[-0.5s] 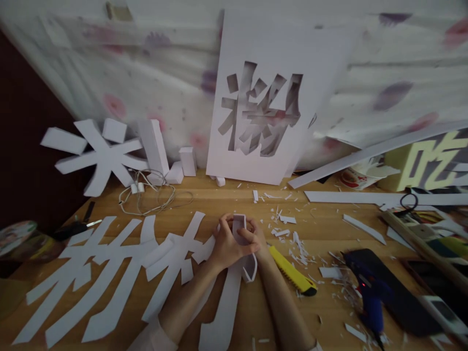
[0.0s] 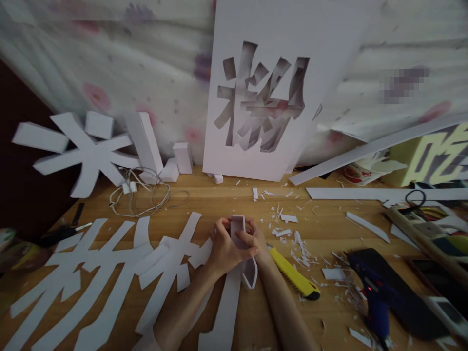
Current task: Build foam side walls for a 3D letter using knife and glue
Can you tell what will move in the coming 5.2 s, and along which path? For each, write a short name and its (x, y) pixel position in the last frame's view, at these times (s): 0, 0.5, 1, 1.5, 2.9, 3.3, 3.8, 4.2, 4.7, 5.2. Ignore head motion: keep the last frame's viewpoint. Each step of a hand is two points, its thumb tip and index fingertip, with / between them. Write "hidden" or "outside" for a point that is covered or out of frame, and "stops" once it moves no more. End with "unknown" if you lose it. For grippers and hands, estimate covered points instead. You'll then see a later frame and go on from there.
left hand: (255, 249)/(230, 223) (253, 248)/(237, 221) (253, 249)/(229, 214) (254, 248)/(233, 215) (249, 247)/(231, 216) (249, 247)/(231, 216) (248, 245)/(233, 215) (246, 245)/(233, 215) (246, 245)/(233, 216) (243, 242)/(230, 215)

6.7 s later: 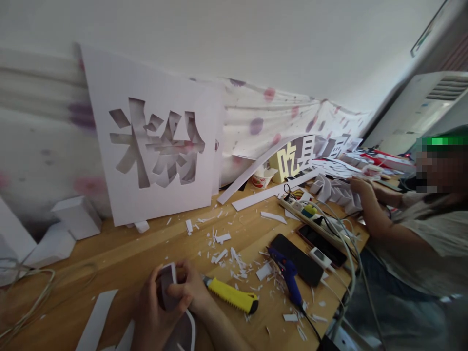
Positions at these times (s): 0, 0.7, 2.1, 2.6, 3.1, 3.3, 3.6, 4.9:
left hand: (181, 291)/(159, 266) (185, 292)/(160, 266) (135, 336)/(116, 299) (183, 295)/(161, 262) (188, 300)/(159, 269) (180, 292)/(160, 268) (187, 298)/(156, 268) (181, 294)/(158, 272)

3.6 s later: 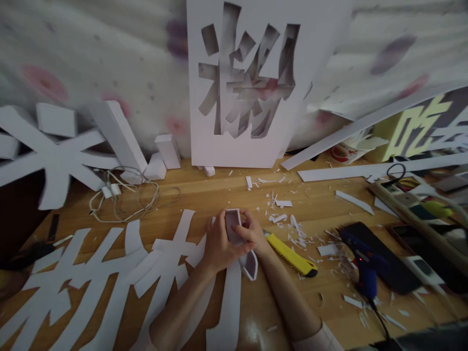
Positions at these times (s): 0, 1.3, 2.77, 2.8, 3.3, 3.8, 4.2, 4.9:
left hand: (251, 241)/(228, 209) (244, 235)/(227, 212) stops

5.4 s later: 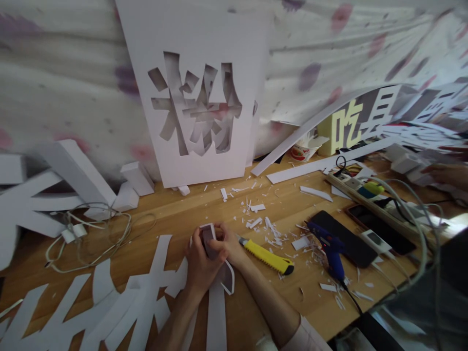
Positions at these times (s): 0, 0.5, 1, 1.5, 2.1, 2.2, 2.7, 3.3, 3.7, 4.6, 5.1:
left hand: (221, 247)/(202, 228) (221, 247)/(202, 228) (221, 247)/(203, 228) (220, 246)/(203, 228) (221, 247)/(202, 228) (221, 247)/(202, 228) (221, 247)/(201, 229) (221, 246)/(202, 228) (220, 247)/(202, 228) (220, 247)/(201, 228) (228, 258)/(200, 227)

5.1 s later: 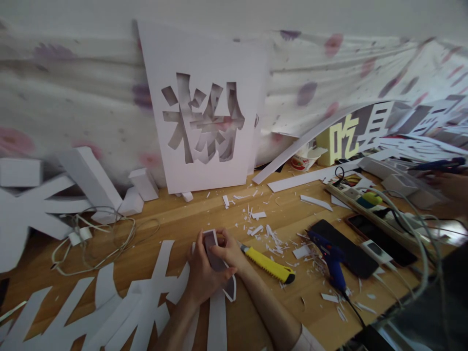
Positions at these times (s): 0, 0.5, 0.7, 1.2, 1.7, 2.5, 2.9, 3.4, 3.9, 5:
left hand: (229, 265)/(202, 232) (225, 256)/(202, 233) stops

